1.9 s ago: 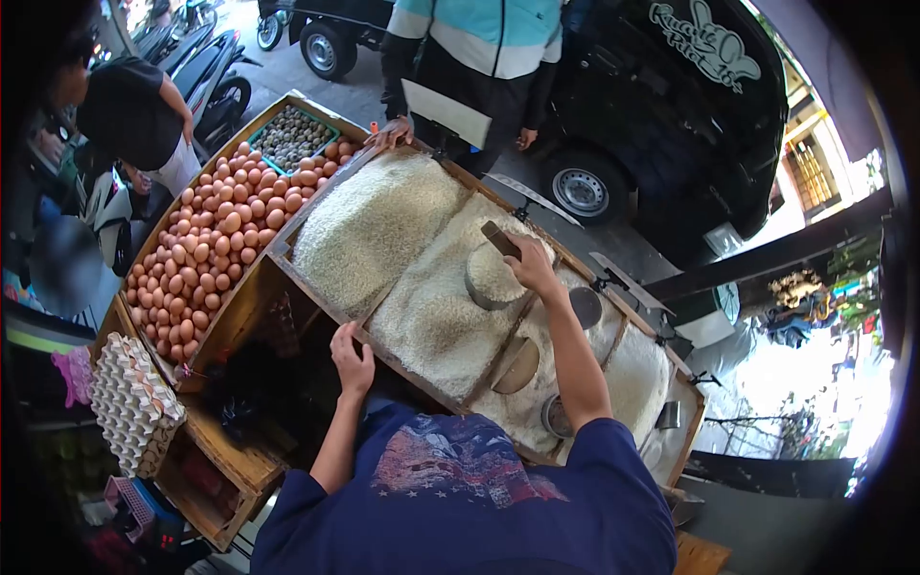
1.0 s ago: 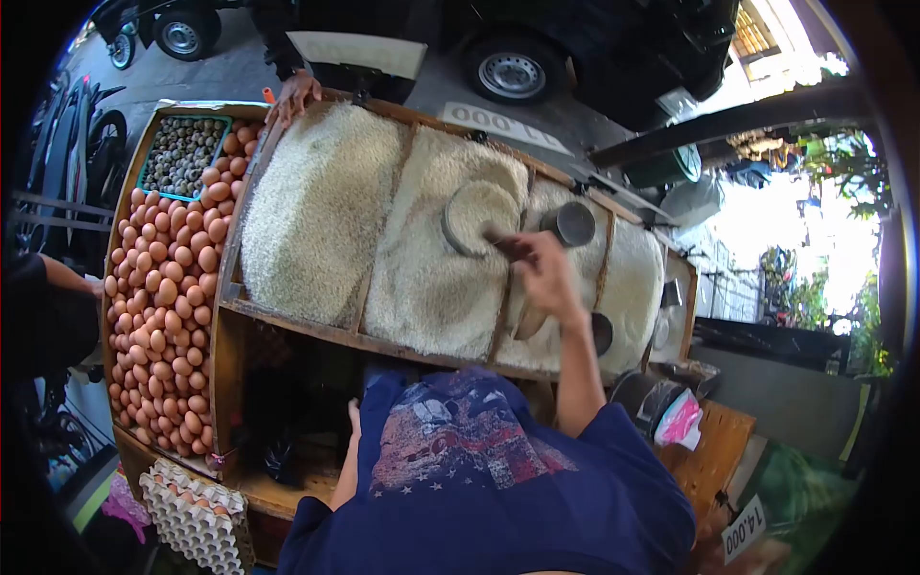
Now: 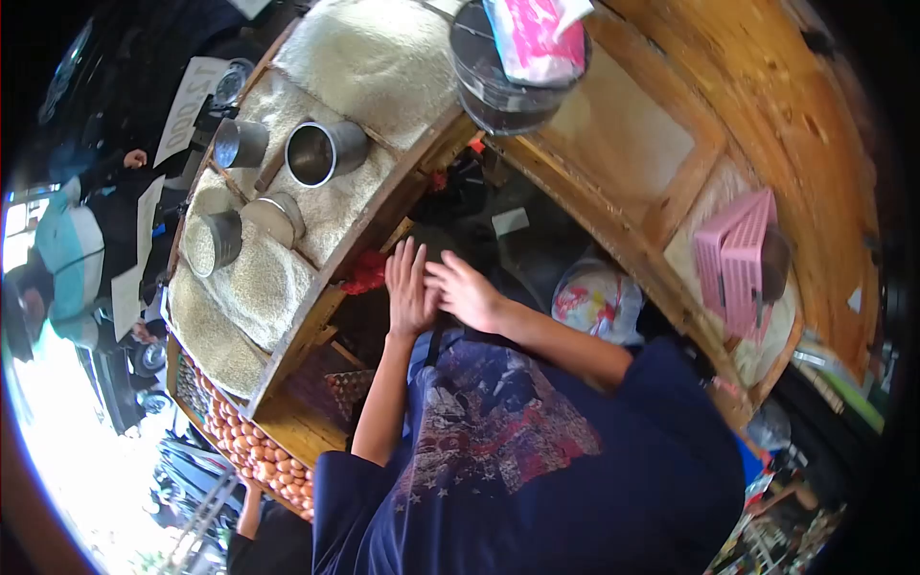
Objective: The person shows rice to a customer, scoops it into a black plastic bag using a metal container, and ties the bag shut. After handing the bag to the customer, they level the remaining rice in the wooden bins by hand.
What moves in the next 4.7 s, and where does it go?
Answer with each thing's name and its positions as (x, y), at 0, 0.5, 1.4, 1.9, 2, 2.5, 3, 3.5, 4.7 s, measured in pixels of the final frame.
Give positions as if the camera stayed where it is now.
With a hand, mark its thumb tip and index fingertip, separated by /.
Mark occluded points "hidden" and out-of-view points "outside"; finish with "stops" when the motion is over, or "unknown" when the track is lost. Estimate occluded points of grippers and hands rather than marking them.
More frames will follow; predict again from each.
black plastic bag: hidden hidden (382, 429) (367, 447) (361, 449) (361, 437) (352, 449) hidden (165, 316)
left hand: (441, 283)/(426, 251) (416, 381)/(409, 395) (382, 429)/(393, 429) (383, 431)/(396, 425) (361, 432)/(358, 432) (362, 427)/(370, 429) (353, 453)/(356, 438) (369, 503)/(372, 497) (182, 333)/(178, 331)
right hand: (444, 254)/(416, 263) (544, 228)/(547, 224) (378, 436)/(387, 419) (353, 446)/(355, 439) (348, 458)/(350, 450) (349, 466)/(349, 461) (377, 546)/(367, 539) (384, 559)/(378, 548) (142, 291)/(138, 292)

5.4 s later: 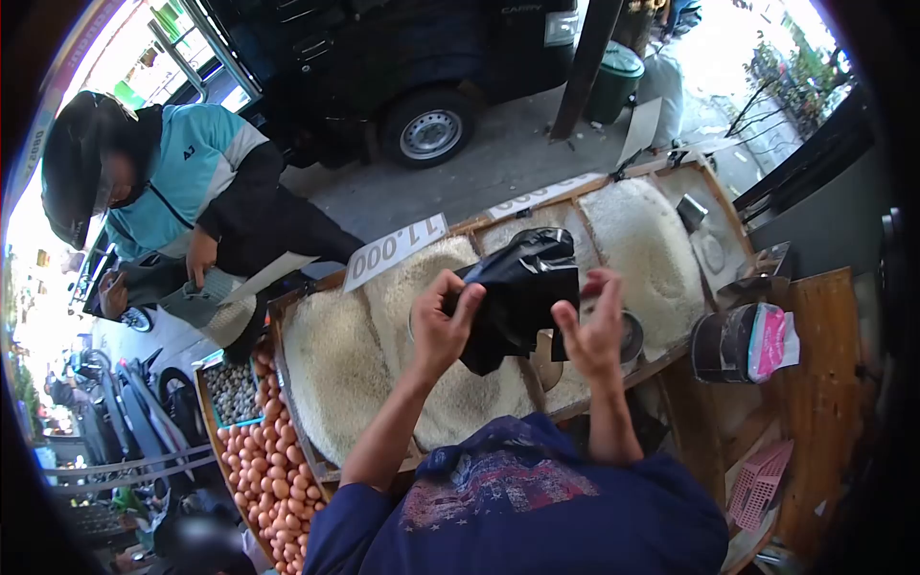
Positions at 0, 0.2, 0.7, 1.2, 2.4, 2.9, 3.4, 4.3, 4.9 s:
large metal measuring can: (441, 323) (441, 323) (441, 323) (441, 323) hidden hidden hidden (447, 373) (413, 363)
black plastic bag: (517, 298) (513, 286) (485, 270) (437, 295) (445, 316) (440, 311) (467, 337) (416, 391) (370, 369)
left hand: (485, 288)/(462, 303) (496, 300)/(451, 262) (429, 284)/(439, 272) (395, 329)/(397, 315) (432, 354)/(405, 313) (430, 355)/(415, 304) (447, 432)/(399, 349) (422, 390)/(452, 388) (429, 423)/(383, 399)
right hand: (546, 297)/(586, 265) (548, 295)/(560, 273) (520, 307)/(527, 291) (478, 334)/(481, 320) (499, 324)/(491, 297) (466, 339)/(449, 310) (526, 367)/(514, 345) (337, 403)/(325, 379) (403, 400)/(396, 337)

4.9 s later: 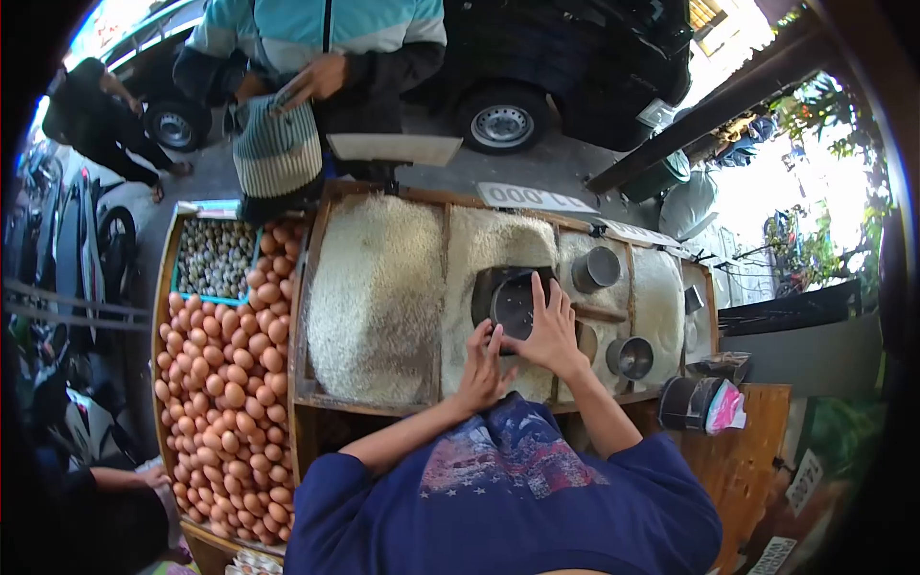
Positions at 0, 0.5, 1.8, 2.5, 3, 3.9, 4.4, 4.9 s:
large metal measuring can: (517, 306) (520, 300) (640, 296) (606, 262) (598, 272) stops
black plastic bag: (486, 293) (493, 321) (550, 322) (548, 317) (537, 309) (537, 349) (511, 348) (509, 355)
left hand: (513, 368)/(502, 327) (496, 362)/(497, 348) (552, 348)/(565, 288) (538, 287)/(540, 267) (528, 259)/(530, 247) (513, 350)/(497, 332) (526, 314)/(535, 307) (527, 314)/(533, 318)
right hand: (507, 336)/(541, 274) (508, 335)/(549, 263) (670, 314)/(706, 279) (610, 274)/(635, 253) (552, 334)/(550, 319) (572, 317)/(565, 315) (546, 304)/(544, 290) (549, 315)/(536, 297)

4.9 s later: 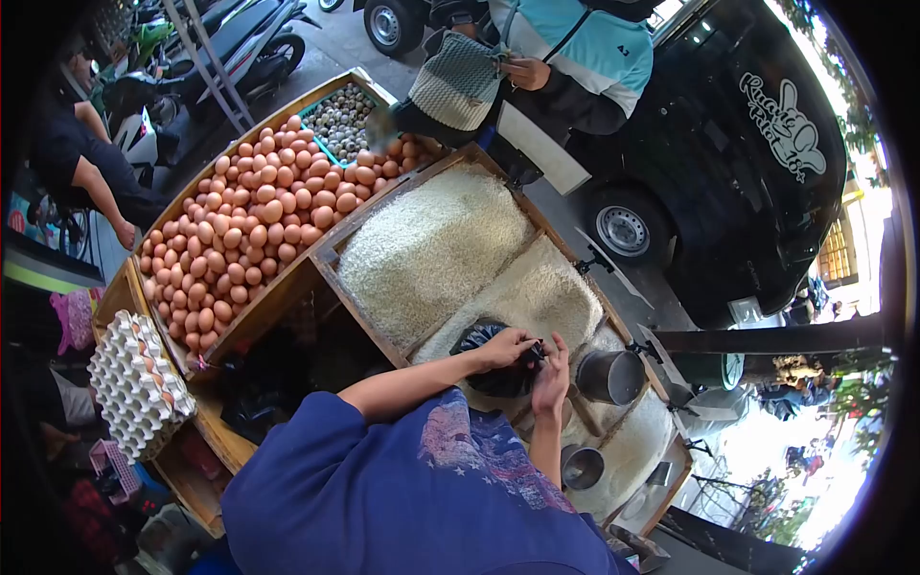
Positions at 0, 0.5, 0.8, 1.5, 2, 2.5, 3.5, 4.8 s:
black plastic bag: (497, 361) (493, 352) (496, 362) (493, 364) (503, 356) (523, 352) (506, 355) (501, 352)
left hand: (538, 342)/(539, 351) (536, 365)/(536, 357) (524, 358)/(535, 354) (536, 349)/(537, 351) (535, 340)/(534, 338) (511, 373)/(538, 352) (533, 340)/(532, 329) (528, 358)/(528, 348)
right hand: (555, 351)/(556, 332) (546, 351)/(545, 353) (535, 356)/(547, 337) (526, 358)/(531, 358) (490, 390)/(496, 395) (442, 256)/(444, 238) (506, 375)/(511, 383) (536, 373)/(552, 359)

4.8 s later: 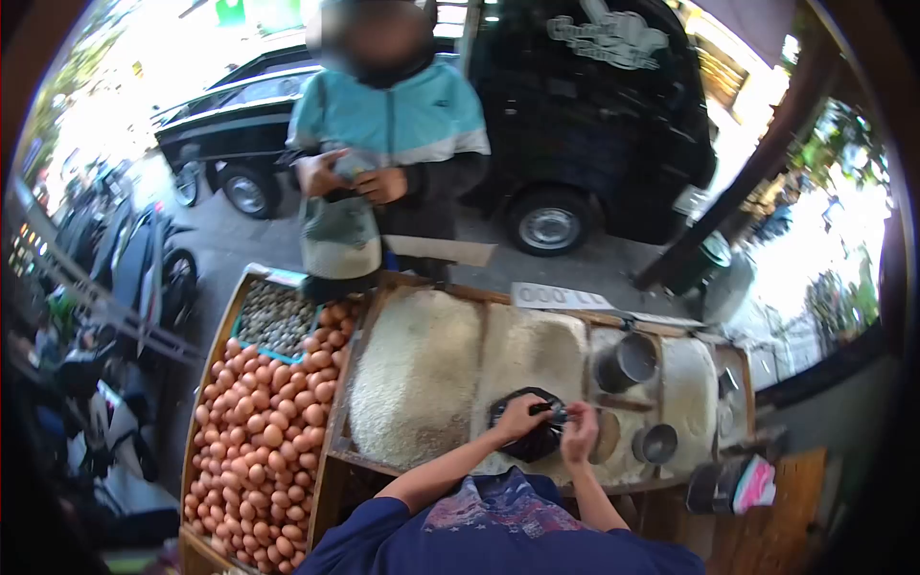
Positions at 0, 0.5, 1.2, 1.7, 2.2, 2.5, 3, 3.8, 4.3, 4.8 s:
right hand: (563, 421)/(567, 402) (548, 424)/(555, 418) (552, 397)/(551, 396) (550, 416)/(542, 391) (550, 417)/(545, 386) (547, 413)/(546, 387) (547, 409)/(552, 398) (555, 418)/(559, 417) (554, 421)/(555, 414) (554, 426)/(553, 420)

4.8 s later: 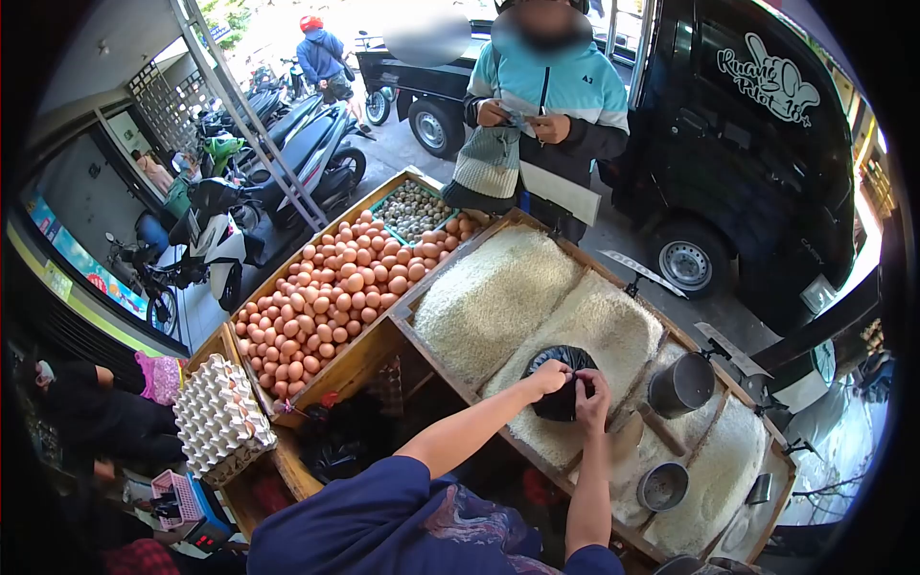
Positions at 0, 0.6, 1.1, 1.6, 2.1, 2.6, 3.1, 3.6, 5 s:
black plastic bag: (561, 384) (560, 378) (561, 376) (562, 373) (558, 372) (566, 368) (671, 379) (737, 513) outside
left hand: (571, 379)/(573, 381) (566, 385)/(566, 379) (562, 386)/(560, 389) (564, 380)/(553, 392) (568, 379)/(556, 393) (572, 357)/(564, 373) (520, 337)/(526, 336) (575, 351)/(582, 314) (517, 508)/(522, 492)
right hand: (579, 382)/(581, 374) (575, 381)/(578, 376) (575, 385)/(579, 378) (562, 389)/(560, 366) (567, 388)/(565, 363) (572, 379)/(574, 363) (753, 433)/(735, 425) (787, 542)/(776, 541) outside

